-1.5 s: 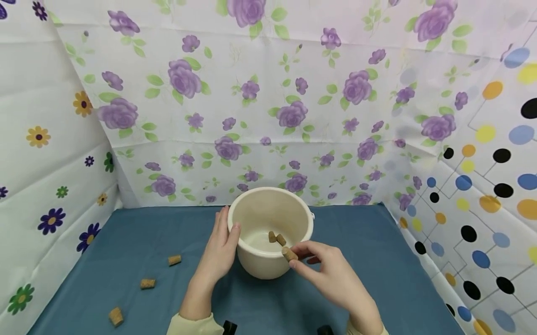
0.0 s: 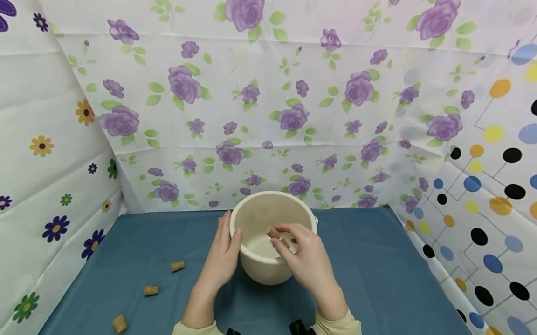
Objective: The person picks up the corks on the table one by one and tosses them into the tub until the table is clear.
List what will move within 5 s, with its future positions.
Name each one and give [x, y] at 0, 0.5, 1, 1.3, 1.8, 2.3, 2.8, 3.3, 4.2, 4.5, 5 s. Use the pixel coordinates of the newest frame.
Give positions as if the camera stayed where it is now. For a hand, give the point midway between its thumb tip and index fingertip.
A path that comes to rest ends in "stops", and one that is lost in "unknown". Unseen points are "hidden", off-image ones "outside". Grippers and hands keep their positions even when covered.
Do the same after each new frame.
right hand: [269, 234] [269, 234] [276, 230] [281, 228] [297, 219] [313, 211] [305, 209] stops

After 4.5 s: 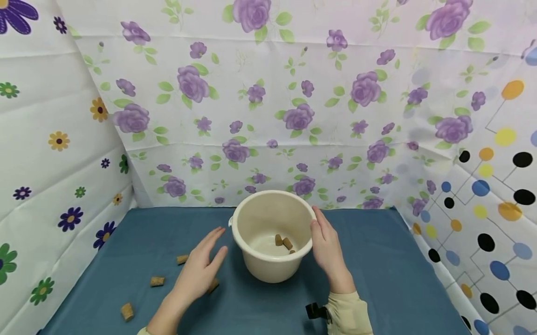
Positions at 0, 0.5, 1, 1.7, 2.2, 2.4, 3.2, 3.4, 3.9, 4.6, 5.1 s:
brown cork: [214, 285] [214, 285] [214, 285] [212, 284] [212, 285] [213, 284] [210, 276] [206, 265] [206, 237] [228, 224] [238, 222]
left hand: [226, 234] [219, 271] [216, 277] [213, 285] [212, 289] [211, 289] [208, 280] [206, 268] [207, 241] [228, 225] [239, 224]

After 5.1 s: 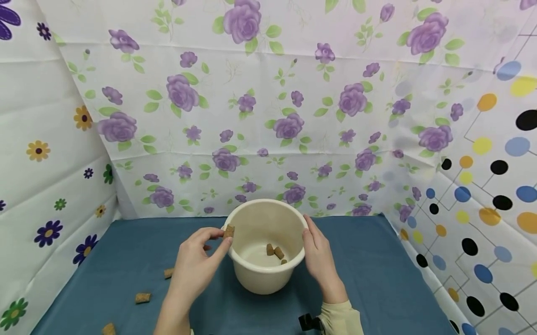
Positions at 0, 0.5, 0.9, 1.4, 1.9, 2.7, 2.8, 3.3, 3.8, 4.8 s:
brown cork: [229, 232] [237, 232] [246, 231] [248, 233] [251, 234] [258, 264] stops
left hand: [230, 234] [236, 233] [244, 232] [247, 234] [249, 235] [250, 236] [250, 235] [250, 235] [251, 235] [239, 231]

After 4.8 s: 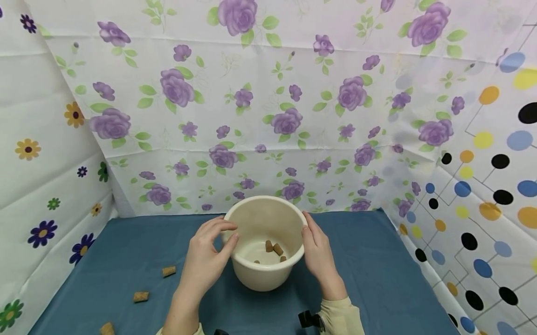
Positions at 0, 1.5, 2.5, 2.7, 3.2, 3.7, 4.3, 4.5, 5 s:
left hand: [237, 229] [186, 280] [159, 272] [159, 271] [159, 271] [162, 271] stops

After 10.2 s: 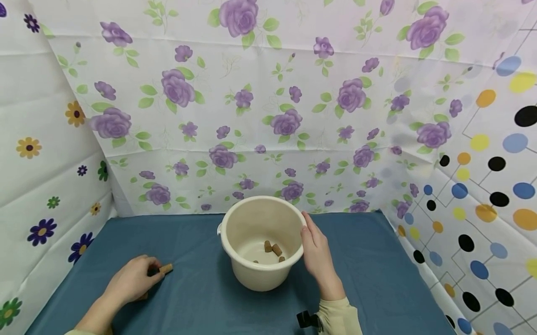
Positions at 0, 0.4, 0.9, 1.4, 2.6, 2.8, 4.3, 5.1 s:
brown cork: [166, 269] [166, 268] [166, 266] [169, 260] [184, 241] [188, 236] [224, 231] [231, 233]
left hand: [165, 271] [166, 269] [167, 266] [169, 261] [184, 243] [188, 237] [223, 230] [230, 233]

